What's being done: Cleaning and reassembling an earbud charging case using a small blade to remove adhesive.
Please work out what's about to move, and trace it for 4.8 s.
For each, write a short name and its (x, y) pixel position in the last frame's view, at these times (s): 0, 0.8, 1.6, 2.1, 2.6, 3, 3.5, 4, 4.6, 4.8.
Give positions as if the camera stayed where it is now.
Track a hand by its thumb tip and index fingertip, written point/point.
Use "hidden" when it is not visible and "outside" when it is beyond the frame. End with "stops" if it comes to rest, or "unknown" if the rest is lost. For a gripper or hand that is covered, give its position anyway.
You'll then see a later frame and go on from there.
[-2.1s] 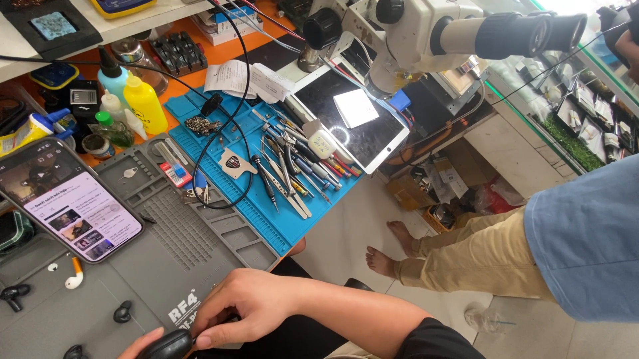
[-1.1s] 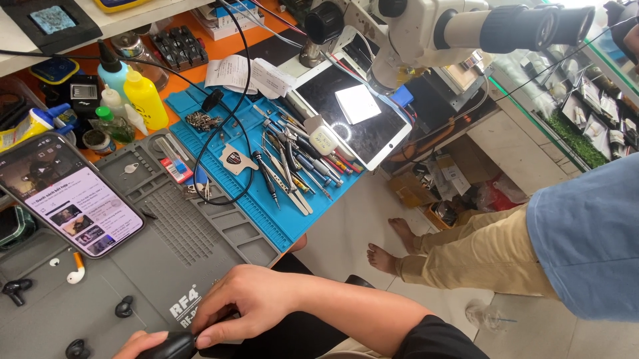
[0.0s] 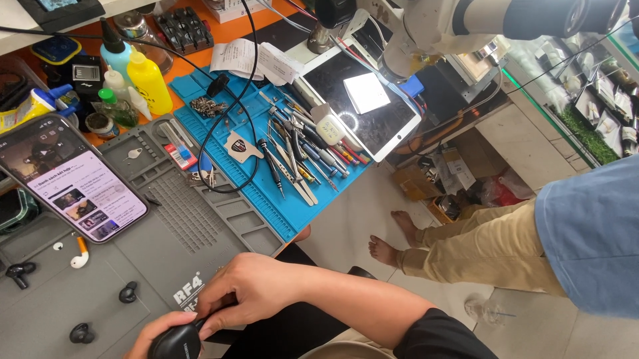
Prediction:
black earbud charging case: (177, 343) (182, 346) (211, 322) (212, 321) outside outside outside outside stops
black charging cable: hidden hidden hidden hidden hidden (225, 326) (256, 316) (248, 317) (247, 320) (244, 321)
left hand: (189, 352)/(192, 316) (209, 353)/(194, 312) (231, 354)/(185, 290) (229, 348)/(187, 296) outside outside outside/(232, 358) outside/(227, 354) outside/(227, 354) outside/(224, 355)
right hand: (207, 335)/(202, 326) (205, 320)/(205, 319) (223, 305)/(232, 306) (236, 294)/(240, 304) (245, 352)/(236, 345) (244, 296)/(228, 283) (260, 264)/(236, 285) (245, 292)/(262, 297) (241, 284)/(229, 265) (238, 277)/(237, 270)

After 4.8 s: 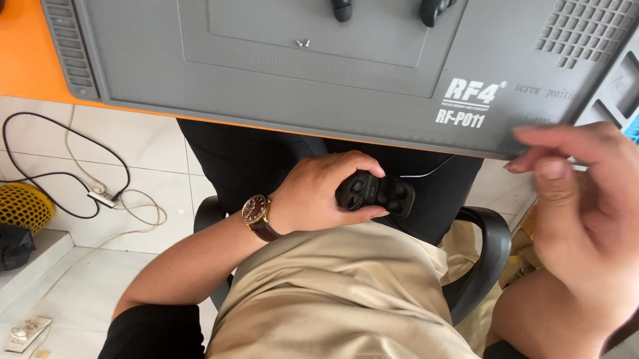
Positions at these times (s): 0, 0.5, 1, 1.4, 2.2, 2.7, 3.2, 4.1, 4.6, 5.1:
black earbud charging case: (374, 194) (379, 189) (350, 187) (377, 181) (452, 241) (432, 214) (421, 185) (422, 171) stops
left hand: (381, 212)/(377, 174) (384, 207)/(381, 172) (376, 204)/(392, 134) (381, 202)/(379, 163) (451, 286)/(441, 209) (433, 250)/(422, 182) (421, 225)/(413, 151) (420, 215)/(415, 136) (413, 232)/(404, 142) (410, 233)/(402, 149)
right hand: (550, 158)/(529, 134) (478, 116)/(443, 68) (296, 279)/(303, 153) outside/(251, 320) (503, 301)/(481, 191) (474, 269)/(461, 176) (453, 237)/(456, 147) (454, 221)/(449, 131) (471, 193)/(449, 109) (476, 195)/(441, 117)

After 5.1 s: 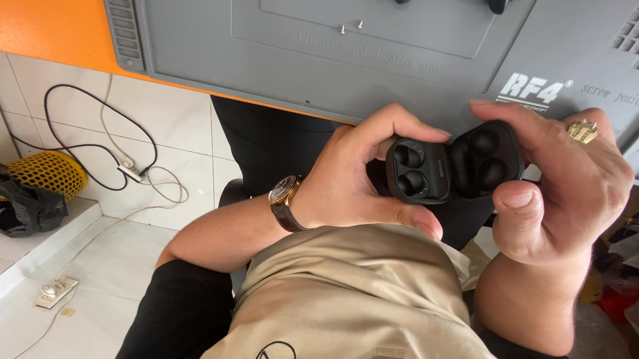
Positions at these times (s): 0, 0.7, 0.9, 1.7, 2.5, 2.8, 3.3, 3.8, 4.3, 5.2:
black earbud charging case: (454, 166) (454, 153) (454, 152) (461, 164) (461, 163) (461, 163) (569, 144) (520, 153) (522, 148) (516, 148)
black wireless earbud: (497, 5) (497, 5) (497, 5) (497, 5) (497, 5) (497, 5) (497, 5) hidden hidden (482, 152)
left hand: (437, 232)/(437, 144) (438, 177)/(439, 164) (442, 186)/(439, 170) (429, 186)/(416, 119) (432, 185)/(417, 114) (430, 180)/(427, 155) (405, 154)/(405, 129) unknown
right hand: (516, 198)/(482, 114) (517, 156)/(478, 95) (516, 155)/(477, 97) (514, 209)/(499, 111) (511, 207)/(498, 110) (512, 213)/(503, 112) (596, 229)/(632, 120) (535, 207)/(564, 109) (523, 202)/(558, 106) (520, 204)/(552, 107)

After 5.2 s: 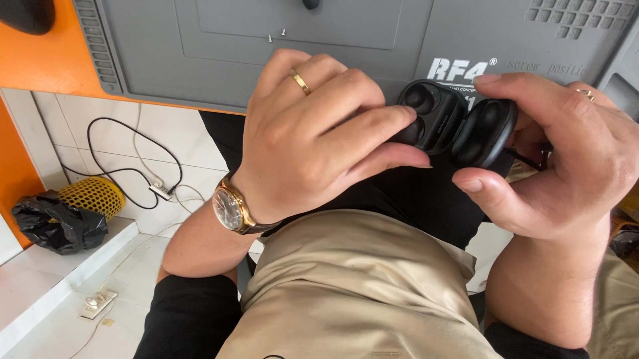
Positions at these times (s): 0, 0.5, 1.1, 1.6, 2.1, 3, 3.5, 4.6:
black earbud charging case: (455, 125) (452, 125) (449, 124) (448, 124) (447, 124) (446, 127) stops
black charging cable: (525, 159) (524, 159) (521, 160) (521, 161) (520, 161) (518, 161) (515, 161) (512, 160)
left hand: (437, 156)/(397, 120) (437, 180)/(406, 97) (399, 164)/(367, 88) (406, 158)/(376, 94) (407, 155)/(379, 95) (415, 151)/(427, 85) (419, 147)/(405, 120) (416, 159)/(406, 105)
right hand: (458, 178)/(492, 82) (457, 181)/(491, 82) (454, 179)/(490, 84) (451, 181)/(488, 83) (450, 179)/(488, 84) (445, 180)/(483, 87) (441, 180)/(479, 92) (440, 182)/(476, 92)

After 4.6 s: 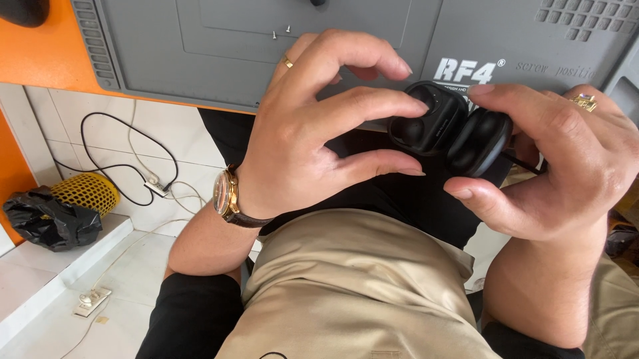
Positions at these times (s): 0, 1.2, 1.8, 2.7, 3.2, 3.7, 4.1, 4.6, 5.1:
black earbud charging case: (449, 128) (448, 128) (448, 128) (450, 127) (448, 142) stops
black wireless earbud: (406, 130) (406, 130) (406, 132) (406, 130) (403, 135) (400, 140) (403, 142) (404, 140) (402, 148)
black wireless earbud: (318, 2) (295, 6) (405, 97) (488, 65) (470, 71) (447, 79) (430, 97) (416, 112) (401, 87)
left hand: (426, 162)/(418, 107) outside/(297, 18) (406, 103)/(414, 71) (446, 40)/(476, 22) (459, 92)/(449, 116) (446, 80)/(456, 66) (429, 113)/(448, 93) (366, 71)/(406, 52) (436, 114)/(427, 103)
right hand: (448, 185)/(484, 94) (449, 181)/(485, 98) (448, 180)/(485, 94) (447, 182)/(487, 90) (447, 189)/(485, 98) (459, 190)/(486, 99) (456, 185)/(476, 92) (455, 189)/(476, 92) (450, 189)/(476, 90)

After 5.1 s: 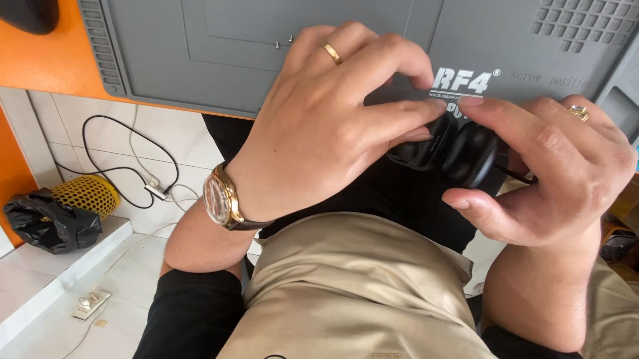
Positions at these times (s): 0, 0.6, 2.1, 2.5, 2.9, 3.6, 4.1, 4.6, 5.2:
black earbud charging case: (445, 146) (442, 144) (410, 214) outside outside hidden hidden hidden hidden
black wireless earbud: (404, 153) (405, 147) (368, 52) stops
black wireless earbud: (400, 93) (376, 56) (321, 21) stops
black charging cable: (517, 177) (516, 180) (559, 188) hidden hidden hidden hidden hidden hidden
left hand: (437, 120)/(429, 109) (385, 63)/(391, 52) (428, 243)/(416, 154) (513, 276)/(558, 194) (451, 224)/(474, 192) (413, 219)/(430, 202) (311, 150)/(319, 148) (204, 87)/(190, 66) (315, 125)/(299, 106)
right hand: (451, 193)/(476, 97) (454, 192)/(476, 102) (422, 255)/(407, 213) outside outside outside outside (427, 163)/(496, 122) (418, 161)/(471, 122)

